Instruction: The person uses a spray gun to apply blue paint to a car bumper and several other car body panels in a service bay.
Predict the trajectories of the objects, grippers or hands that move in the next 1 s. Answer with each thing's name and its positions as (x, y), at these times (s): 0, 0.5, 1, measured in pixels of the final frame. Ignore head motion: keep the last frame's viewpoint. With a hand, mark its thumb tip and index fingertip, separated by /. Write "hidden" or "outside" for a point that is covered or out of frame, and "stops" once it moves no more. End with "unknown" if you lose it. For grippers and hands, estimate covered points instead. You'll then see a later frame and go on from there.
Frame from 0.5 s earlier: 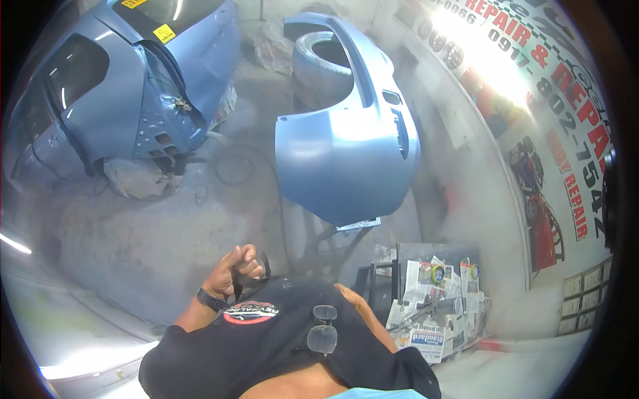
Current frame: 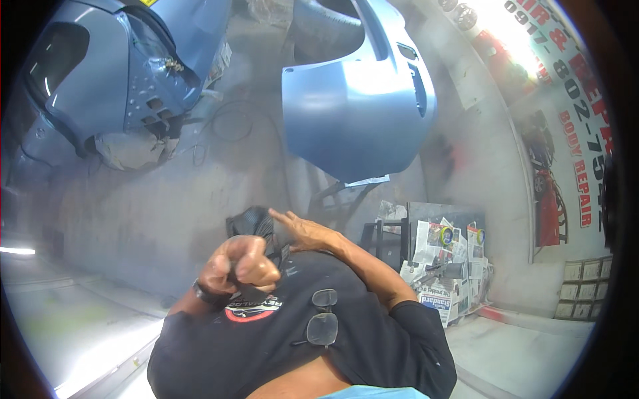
black face mask with straps: (254, 229) (374, 292) (445, 239)
left hand: (214, 259)/(242, 271) (425, 274)/(413, 282) (500, 275)/(508, 255)
right hand: (287, 251)/(277, 210) (345, 263)/(360, 243) (439, 257)/(444, 255)

